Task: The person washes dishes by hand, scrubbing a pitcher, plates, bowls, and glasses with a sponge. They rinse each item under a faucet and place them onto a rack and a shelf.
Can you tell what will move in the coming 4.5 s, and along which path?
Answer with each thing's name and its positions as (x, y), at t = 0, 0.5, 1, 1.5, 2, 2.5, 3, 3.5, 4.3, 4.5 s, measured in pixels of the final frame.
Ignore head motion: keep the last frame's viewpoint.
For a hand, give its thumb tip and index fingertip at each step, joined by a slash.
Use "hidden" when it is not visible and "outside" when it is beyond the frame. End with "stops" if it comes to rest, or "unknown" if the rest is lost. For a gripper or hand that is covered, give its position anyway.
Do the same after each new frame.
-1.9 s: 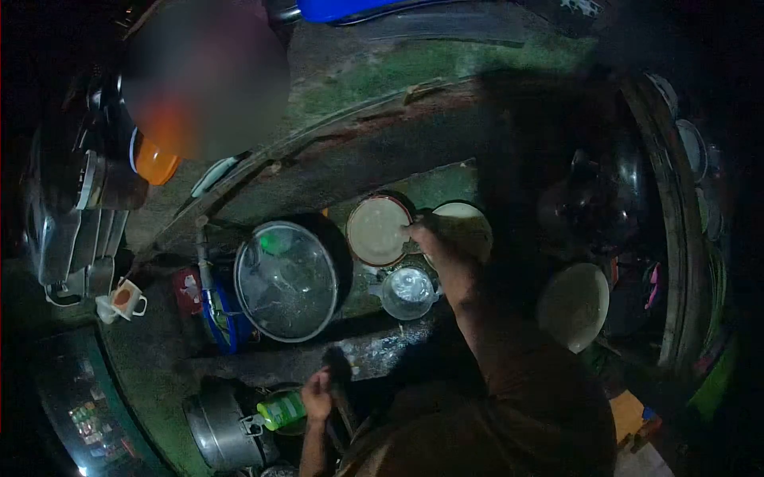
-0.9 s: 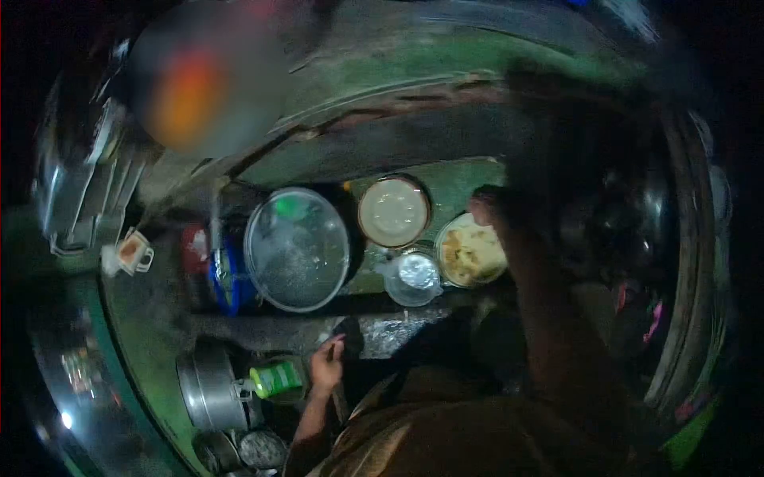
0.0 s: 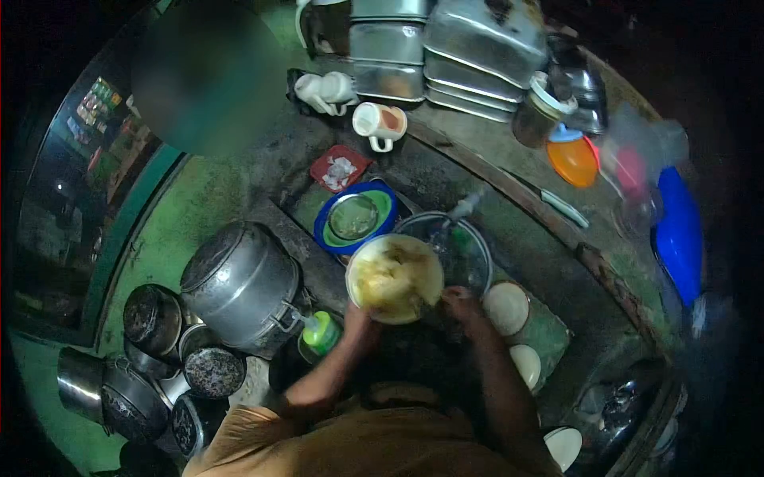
large cream plate: (394, 278) (312, 148) (364, 188) (432, 235) (366, 214) (357, 245) (505, 357) (535, 397) (537, 361) (529, 383)
green sponge: hidden (491, 389) (485, 400) (487, 427) (493, 430) (535, 449) (511, 416) (554, 358) (515, 364) (552, 354)
left hand: (378, 295)/(378, 280) (309, 168)/(298, 145) (348, 213)/(344, 200) (408, 240)/(408, 230) (336, 215)/(351, 211) (345, 244)/(345, 238) (483, 333)/(482, 333) (517, 364)/(518, 362) (506, 332)/(511, 328) (511, 352)/(514, 349)
right hand: (443, 292)/(445, 294) (499, 367)/(492, 370) (497, 376)/(496, 381) (506, 403)/(500, 403) (512, 404)/(503, 404) (547, 450)/(547, 444) (511, 424)/(525, 415) (538, 367)/(560, 346) (487, 381)/(503, 357) (535, 358)/(561, 339)

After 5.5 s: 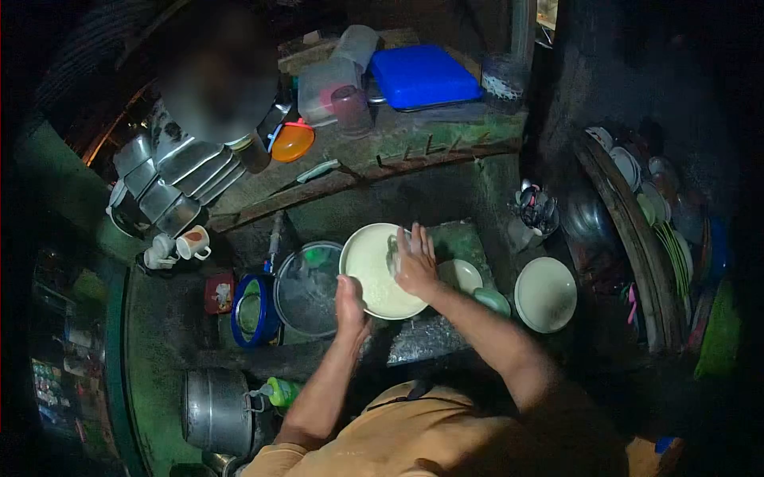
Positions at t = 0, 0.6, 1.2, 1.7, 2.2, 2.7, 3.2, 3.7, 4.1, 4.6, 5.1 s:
large cream plate: (382, 271) (373, 272) (351, 261) (360, 265) (348, 248) (507, 303) (547, 295) stops
cream plate: (460, 278) (460, 278) (460, 278) (460, 278) (460, 278) (460, 278) (454, 288) (458, 252) (412, 240) (392, 263) (401, 266)
green sponge: (395, 253) (373, 254) (349, 255) (315, 266) (361, 268) (460, 303) (547, 332) (606, 349) (582, 291) (478, 313) (397, 283)
left hand: (340, 274)/(361, 268) (326, 269)/(342, 260) (327, 261)/(336, 254) (316, 268)/(329, 258) (335, 270)/(329, 260) (456, 317)/(459, 311) (441, 274)/(437, 266) (445, 256)/(443, 244) (396, 267)/(399, 242) (364, 268)/(383, 267) (363, 267)/(377, 264)
right hand: (394, 256)/(400, 227) (417, 241)/(411, 252) (353, 268)/(354, 251) (311, 277)/(304, 264) (356, 268)/(364, 264) (529, 335)/(537, 338) (573, 337)/(573, 342) (613, 340)/(605, 336) (594, 295)/(585, 288) (478, 317)/(479, 309) (395, 287)/(394, 275)

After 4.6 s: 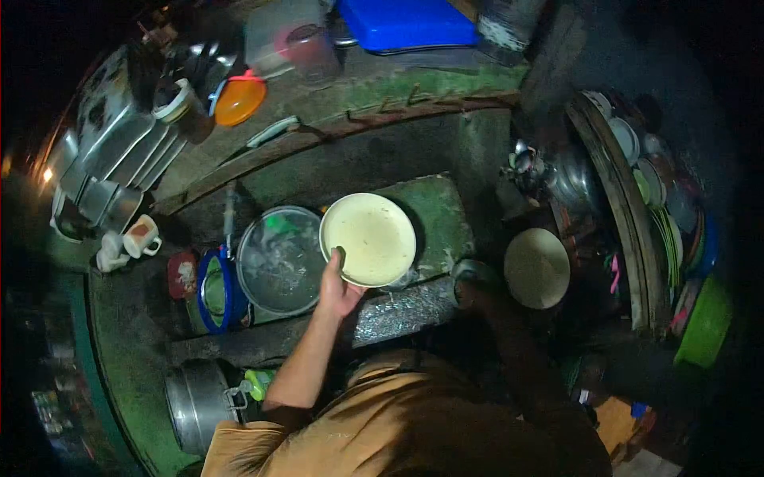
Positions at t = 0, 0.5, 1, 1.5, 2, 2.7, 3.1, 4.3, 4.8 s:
cream plate: (368, 240) (380, 243) (347, 236) (351, 240) (388, 245) (390, 234) (404, 220) (379, 241) (396, 282)
green sponge: (464, 286) (377, 268) (340, 254) (322, 262) (339, 232) (382, 232) hidden (365, 252) (409, 263)
left hand: (335, 249)/(358, 243) (334, 248)/(349, 240) (302, 252)/(315, 242) (294, 254)/(318, 243) (336, 250)/(349, 238) (346, 250)/(354, 237) (401, 266)/(392, 231) (341, 244)/(347, 242) (388, 278)/(380, 268)
right hand: (464, 291)/(466, 282) (375, 275)/(373, 257) (336, 276)/(328, 244) (315, 281)/(308, 252) (343, 258)/(336, 222) (385, 255)/(374, 223) (412, 220)/(410, 213) (382, 277)/(371, 259) (401, 257)/(399, 248)

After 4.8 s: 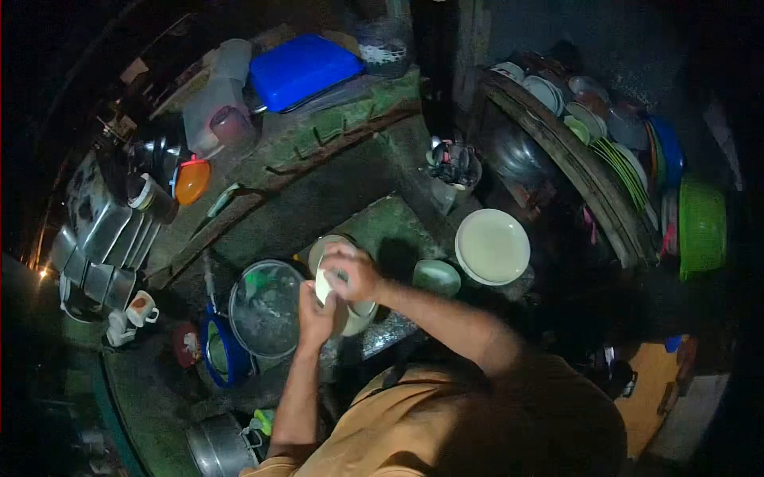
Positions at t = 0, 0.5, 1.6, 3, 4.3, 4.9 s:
cream plate: (343, 295) (457, 266) (498, 238) stops
left hand: (333, 292)/(324, 286) (431, 312)/(441, 300) (253, 341)/(253, 339) (234, 316)/(237, 301) (251, 314)/(260, 300) (298, 328)/(296, 326)
right hand: (330, 269)/(327, 262) (499, 269)/(499, 252) (417, 287)/(419, 276) (258, 309)/(260, 303) (255, 311)/(242, 313) (288, 312)/(292, 296)

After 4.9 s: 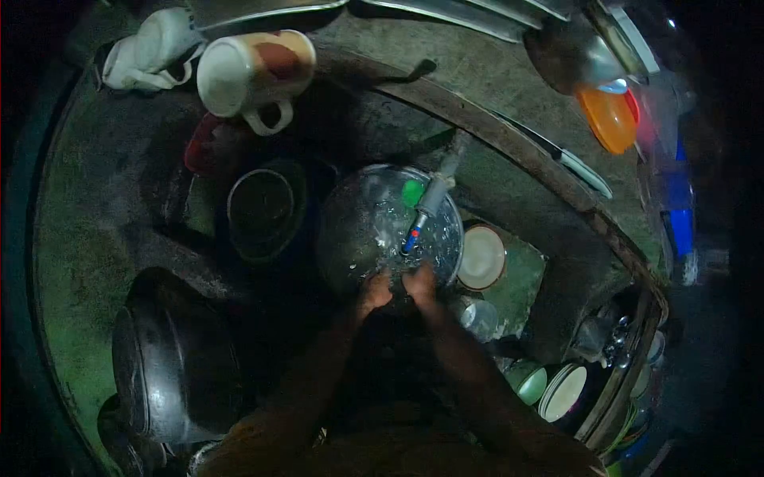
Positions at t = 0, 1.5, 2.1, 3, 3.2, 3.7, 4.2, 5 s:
clear drinking glass: (399, 277) (414, 268) (396, 289) (643, 371) (668, 352) (646, 307) hidden hidden
left hand: (394, 287)/(390, 280) (409, 239)/(402, 228) (383, 267)/(382, 253) (497, 360)/(504, 339) (465, 351)/(465, 333) (357, 254)/(340, 237) (368, 241)/(362, 226) (392, 271)/(397, 255)
right hand: (407, 267)/(426, 255) (394, 277)/(399, 265) (392, 266)/(391, 251) (631, 335)/(633, 328) (652, 334)/(655, 327) (629, 306)/(627, 300) (523, 323)/(516, 323) (425, 276)/(435, 256)

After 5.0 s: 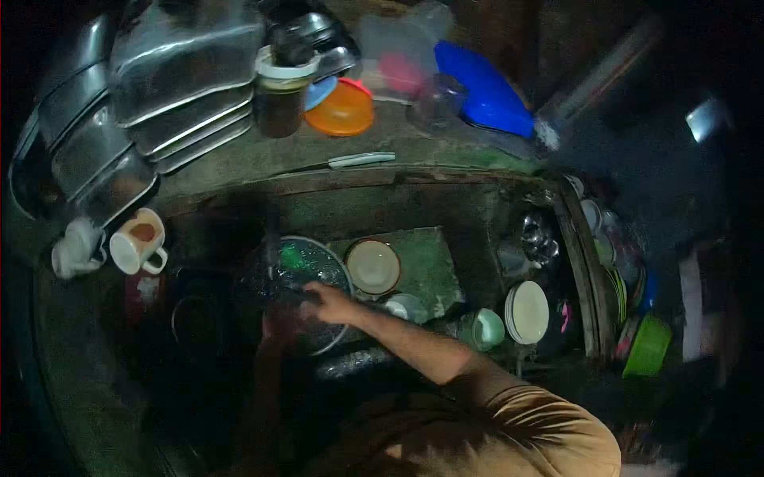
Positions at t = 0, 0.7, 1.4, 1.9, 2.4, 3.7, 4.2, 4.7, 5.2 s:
clear drinking glass: (294, 305) (290, 304) (292, 305) (376, 287) (542, 184) (529, 202) stops
clear glass cup: hidden hidden hidden hidden hidden hidden (295, 310) (282, 303) (274, 296)
left hand: (301, 317)/(297, 303) (289, 318)/(281, 288) (286, 299)/(281, 288) (349, 330)/(340, 312) (316, 324)/(314, 319) (292, 309)/(261, 291) (287, 320)/(277, 306) (282, 298)/(276, 285) (257, 288)/(255, 281)
right hand: (304, 304)/(308, 287) (308, 317)/(292, 297) (291, 311)/(290, 313) (388, 272)/(374, 276) (543, 186)/(533, 179) (345, 287)/(340, 295) (302, 330)/(307, 314) (290, 321)/(290, 309) (280, 308)/(274, 298)

